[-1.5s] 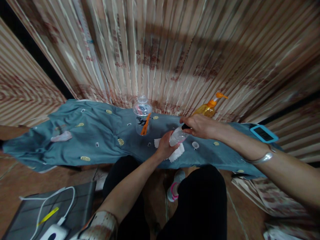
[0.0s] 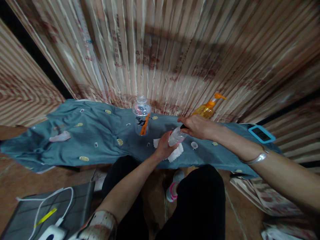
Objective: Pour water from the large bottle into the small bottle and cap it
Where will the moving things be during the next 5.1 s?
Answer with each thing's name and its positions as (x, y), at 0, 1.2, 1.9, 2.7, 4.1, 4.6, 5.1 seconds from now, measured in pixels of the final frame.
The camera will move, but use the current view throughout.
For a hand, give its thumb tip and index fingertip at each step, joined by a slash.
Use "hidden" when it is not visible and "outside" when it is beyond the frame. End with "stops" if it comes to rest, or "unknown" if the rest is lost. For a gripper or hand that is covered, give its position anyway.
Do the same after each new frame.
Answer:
large clear bottle with orange label: (142, 118) (142, 118) (141, 114) (149, 116) (149, 119) (145, 114) (142, 115)
white bottle cap: (194, 145) (194, 145) (175, 106) (156, 100) (154, 107) (149, 100) (144, 98)
left hand: (178, 144)/(175, 134) (170, 139)/(164, 127) (152, 120)/(128, 107) (154, 120)/(142, 107) (155, 121)/(142, 108) (152, 119)/(132, 106) (143, 120)/(131, 111)
right hand: (181, 130)/(180, 124) (191, 145)/(192, 141) (171, 111)/(171, 102) (157, 107)/(153, 97) (149, 111)/(152, 105) (143, 103)/(152, 99) (139, 104)/(145, 96)

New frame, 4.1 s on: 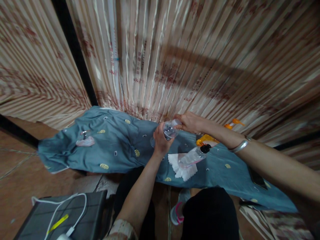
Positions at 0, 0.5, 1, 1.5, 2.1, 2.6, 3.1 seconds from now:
small clear bottle with pink label: (193, 157) (193, 157) (193, 157) (193, 157) (195, 155) (190, 149) (191, 151)
black bottle cap: (206, 148) (206, 148) (206, 148) (206, 148) (203, 146) (196, 138) (196, 140)
large clear bottle with orange label: (167, 133) (164, 128) (161, 129) stops
white bottle cap: (176, 123) (171, 116) (167, 114) stops
white paper tissue: (182, 167) (182, 167) (182, 167) (182, 167) (182, 167) (183, 166) (189, 168)
left hand: (174, 136)/(164, 123) (172, 134)/(156, 120) (166, 136)/(155, 125) (169, 140)/(159, 128) (198, 166)/(190, 147) (193, 155)/(188, 145) (194, 157)/(188, 148)
right hand: (173, 128)/(174, 122) (167, 119)/(174, 116) (164, 120)/(169, 113) (175, 150)/(173, 136) (202, 163)/(202, 158) (189, 162)/(189, 158) (195, 160)/(193, 161)

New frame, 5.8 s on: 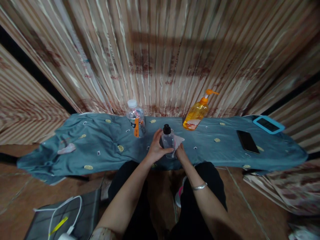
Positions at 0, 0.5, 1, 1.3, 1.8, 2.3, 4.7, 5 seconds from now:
small clear bottle with pink label: (168, 141) (168, 140) (161, 138) (168, 140) (169, 138) (169, 138) (171, 141) (172, 141)
black bottle cap: (167, 129) (165, 127) (158, 124) (168, 128) (171, 130) (173, 131) stops
white paper tissue: hidden hidden (166, 157) (170, 156) (178, 136) (177, 133) hidden hidden
left hand: (173, 150)/(165, 131) (175, 149)/(166, 133) (168, 143)/(157, 127) (171, 147)/(163, 131) (173, 149)/(167, 131) (174, 148)/(166, 129) (175, 149)/(171, 136) (174, 150)/(169, 138)

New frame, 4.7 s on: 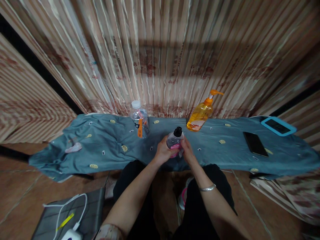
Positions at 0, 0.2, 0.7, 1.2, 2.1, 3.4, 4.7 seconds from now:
small clear bottle with pink label: (174, 141) (175, 142) (181, 143) (187, 143) (194, 136) (195, 139) (201, 129)
black bottle cap: (178, 132) (178, 133) (184, 132) (190, 131) (211, 123) (208, 127) (210, 117)
white paper tissue: hidden hidden (173, 139) (176, 141) (176, 149) (174, 146) (167, 144)
left hand: (178, 150)/(174, 137) (178, 151)/(173, 139) (171, 148)/(171, 143) (174, 141)/(177, 141) (175, 145)/(176, 145) (174, 143)/(173, 142) (167, 140)/(167, 140)

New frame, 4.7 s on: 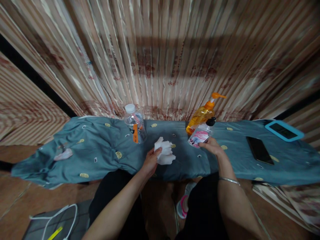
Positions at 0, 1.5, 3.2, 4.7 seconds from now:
large clear bottle with orange label: (134, 125) (134, 125) (155, 154) (147, 143)
white bottle cap: (130, 108) (130, 108) (152, 118) (125, 116)
white paper tissue: (165, 151) (164, 148) (153, 132) (168, 148)
left hand: (164, 148)/(165, 146) (144, 140)/(136, 133) (159, 146)/(154, 135) (145, 136)/(142, 133)
right hand: (199, 144)/(198, 140) (168, 142)/(166, 140) (152, 152)/(148, 137) (166, 149)/(162, 142)

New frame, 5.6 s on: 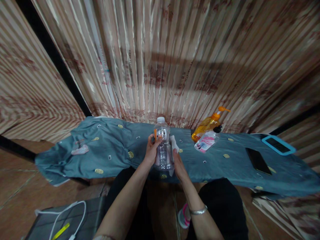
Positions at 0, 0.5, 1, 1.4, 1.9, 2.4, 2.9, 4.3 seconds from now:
large clear bottle with orange label: (163, 145) (167, 140) (166, 141) (170, 142) (165, 140) (170, 141) (168, 143) (160, 144)
white bottle cap: (161, 120) (166, 122) (165, 126) (172, 129) (165, 125) (173, 129) (165, 127) (146, 123)
white paper tissue: (174, 147) (176, 135) (176, 140) (176, 129) (174, 145) (179, 135) (176, 131) hidden
left hand: (162, 138)/(158, 135) (170, 147)/(163, 134) (172, 151)/(162, 134) (174, 154)/(165, 133) (172, 148)/(161, 136) (173, 153)/(161, 134) (172, 151)/(164, 135) (161, 140)/(156, 136)
right hand: (173, 150)/(167, 143) (178, 136)/(178, 125) (174, 139)/(168, 137) (175, 125)/(170, 127) (173, 140)/(168, 139) (173, 129)/(170, 131) (174, 125)/(170, 123) unknown

